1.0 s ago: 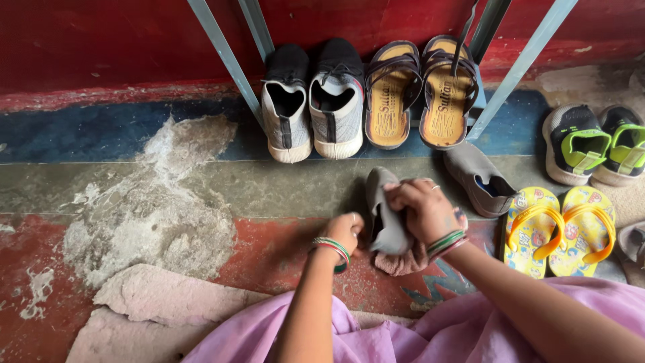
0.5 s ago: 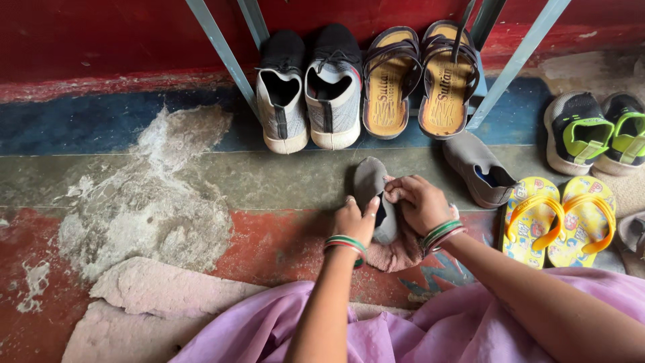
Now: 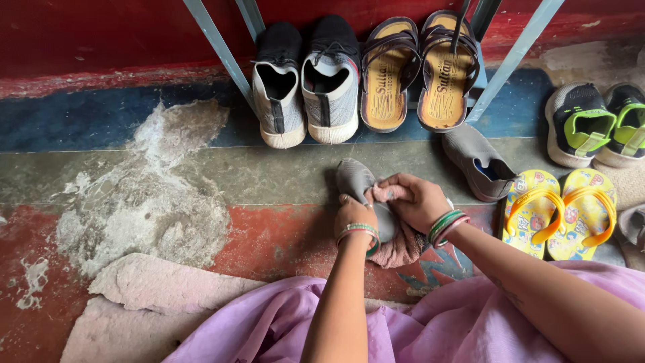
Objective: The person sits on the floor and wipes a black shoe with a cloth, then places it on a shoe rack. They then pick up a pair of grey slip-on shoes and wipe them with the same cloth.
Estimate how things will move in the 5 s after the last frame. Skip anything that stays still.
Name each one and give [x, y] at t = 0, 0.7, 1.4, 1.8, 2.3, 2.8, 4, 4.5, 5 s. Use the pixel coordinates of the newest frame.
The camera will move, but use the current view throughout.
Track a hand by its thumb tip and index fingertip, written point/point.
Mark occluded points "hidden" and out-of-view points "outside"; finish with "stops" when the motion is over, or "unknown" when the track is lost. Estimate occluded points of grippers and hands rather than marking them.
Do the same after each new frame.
grey slip-on shoe: [363, 192] [363, 192] [363, 188] [364, 188] [362, 189] [361, 183] [379, 203] stops
pinkish-brown wiping cloth: [401, 244] [404, 271] [401, 258] [403, 263] [403, 259] [400, 253] [417, 258] [411, 255] [408, 267]
left hand: [370, 187]/[350, 206] [369, 191]/[350, 201] [370, 203]/[351, 198] [374, 208]/[351, 199] [368, 206]/[350, 199] [370, 199]/[348, 194] [396, 234]/[356, 216] [391, 230]/[356, 212] [385, 227]/[356, 210]
right hand: [391, 202]/[383, 186] [399, 230]/[388, 217] [385, 203]/[381, 192] [389, 209]/[382, 197] [387, 202]/[384, 192] [383, 193]/[380, 182] [405, 213]/[387, 204] [403, 213]/[385, 200] [399, 215]/[382, 195]

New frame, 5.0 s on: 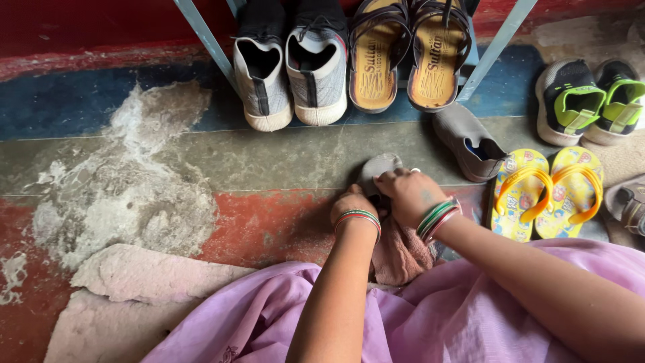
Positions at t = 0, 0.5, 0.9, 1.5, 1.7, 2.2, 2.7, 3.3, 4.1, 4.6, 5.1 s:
grey slip-on shoe: [374, 184] [372, 182] [372, 184] [383, 189] [384, 194] [382, 194] [385, 189] [394, 174] [374, 194] [370, 196] [374, 191]
pinkish-brown wiping cloth: [403, 247] [400, 242] [400, 247] [416, 218] [417, 219] [416, 225] [416, 221] [426, 201] [407, 219] stops
left hand: [381, 208]/[351, 191] [374, 214]/[350, 192] [369, 204]/[351, 191] [389, 212]/[359, 178] [376, 211]/[356, 181] [376, 206]/[354, 201] [371, 210]/[352, 206] [361, 208]/[349, 204] [372, 213]/[345, 204] stops
right hand: [395, 195]/[378, 175] [395, 194]/[374, 180] [391, 198]/[375, 181] [413, 172]/[399, 161] [424, 179]/[416, 166] [410, 183]/[394, 175] [409, 185]/[395, 170] [380, 221]/[359, 207] [400, 187]/[379, 176] [391, 191]/[375, 187] [395, 179]/[376, 173]

